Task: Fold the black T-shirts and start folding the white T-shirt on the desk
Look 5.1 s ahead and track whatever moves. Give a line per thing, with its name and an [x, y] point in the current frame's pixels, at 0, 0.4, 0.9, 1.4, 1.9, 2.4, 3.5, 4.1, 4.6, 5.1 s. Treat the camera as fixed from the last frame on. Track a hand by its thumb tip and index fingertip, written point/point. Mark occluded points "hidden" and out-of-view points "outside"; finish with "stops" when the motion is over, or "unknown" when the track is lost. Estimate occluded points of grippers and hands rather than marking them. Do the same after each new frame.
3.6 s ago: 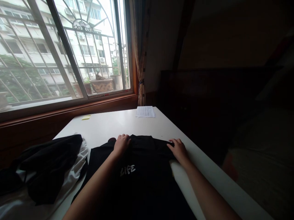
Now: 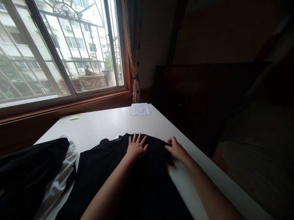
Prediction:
left hand: [148, 146]/[146, 136] [147, 144]/[146, 135] [141, 148]/[143, 145] [134, 141]/[138, 138] [136, 141]/[135, 133] [141, 139]/[138, 129] [141, 146]/[140, 134] [134, 155]/[136, 143] [148, 150]/[150, 143] [146, 146]/[147, 137]
right hand: [166, 146]/[168, 142] [167, 138]/[171, 132] [166, 136]/[170, 130] [161, 146]/[159, 147] [167, 165]/[165, 163] [167, 164]/[164, 162] [159, 160]/[160, 165] [163, 169]/[162, 165] [165, 170]/[162, 164] [168, 168]/[165, 166]

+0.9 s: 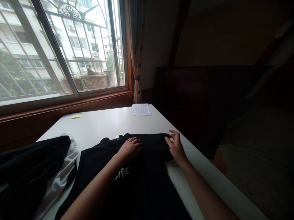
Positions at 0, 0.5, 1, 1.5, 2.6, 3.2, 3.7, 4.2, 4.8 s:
left hand: [141, 148]/[143, 145] [135, 141]/[138, 138] [136, 141]/[135, 133] [141, 139]/[138, 129] [141, 146]/[140, 134] [134, 154]/[137, 143] [148, 150]/[150, 143] [146, 146]/[147, 137] [158, 178]/[164, 169]
right hand: [166, 136]/[170, 131] [161, 146]/[159, 148] [166, 165]/[164, 163] [166, 164]/[163, 162] [158, 160]/[160, 165] [162, 168]/[162, 165] [164, 170]/[162, 165] [167, 168]/[165, 166] [169, 167]/[168, 165]

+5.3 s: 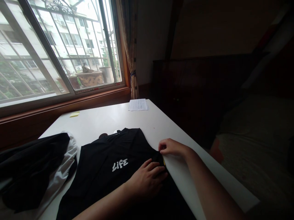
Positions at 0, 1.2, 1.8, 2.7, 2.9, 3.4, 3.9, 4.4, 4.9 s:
left hand: [164, 186]/[169, 176] [162, 188]/[169, 177] [167, 188]/[173, 174] [167, 194]/[175, 186] [162, 185]/[169, 178] [145, 144]/[147, 137] [143, 137]/[146, 134] [143, 132]/[144, 132] [145, 137]/[145, 131]
right hand: [162, 153]/[159, 152] [166, 159]/[163, 153] [162, 154]/[161, 151] [154, 142]/[154, 142] [152, 150]/[153, 148] [158, 156]/[159, 153] [159, 151]/[159, 151] [161, 154]/[162, 152] [157, 152]/[158, 148]

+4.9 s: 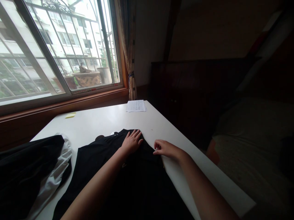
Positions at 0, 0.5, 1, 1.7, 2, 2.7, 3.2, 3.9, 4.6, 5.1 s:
black T-shirt with white LIFE print: [119, 177] [119, 177] [119, 178] [119, 173] [120, 169] [117, 160] [118, 160] [116, 166] stops
left hand: [142, 139]/[143, 133] [136, 134]/[137, 127] [95, 157]/[95, 148] [95, 150]/[96, 142] [96, 146]/[96, 139] [96, 140]/[95, 134] [96, 139]/[95, 133] [91, 146]/[94, 136] [79, 196]/[87, 179] [79, 203]/[92, 190]
right hand: [155, 154]/[156, 150] [157, 156]/[157, 150] [146, 142]/[143, 137] [135, 140]/[136, 132] unknown

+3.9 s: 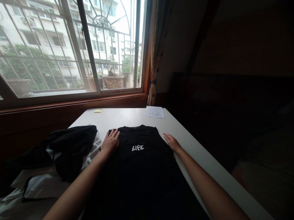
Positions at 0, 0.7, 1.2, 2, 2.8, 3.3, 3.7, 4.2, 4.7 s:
left hand: [118, 140]/[121, 132] [110, 179]/[116, 167] [111, 184]/[121, 178] [115, 191]/[124, 177] [112, 186]/[120, 176] [110, 180]/[118, 174] stops
right hand: [165, 136]/[163, 134] [178, 164]/[174, 156] [182, 163]/[177, 158] [182, 164]/[177, 158] [179, 164]/[175, 157] [180, 163]/[176, 157] [179, 163]/[176, 157] [179, 164]/[176, 157] [183, 162]/[177, 158]

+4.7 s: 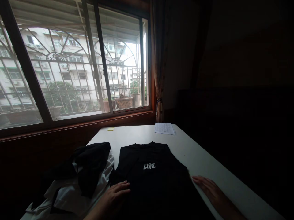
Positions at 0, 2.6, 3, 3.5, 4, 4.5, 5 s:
black T-shirt with white LIFE print: [150, 181] [184, 186] [182, 196] [171, 202] [171, 202] [169, 198] [158, 190]
left hand: [123, 199]/[131, 192] [127, 167]/[128, 157] [113, 190]/[118, 174] unknown

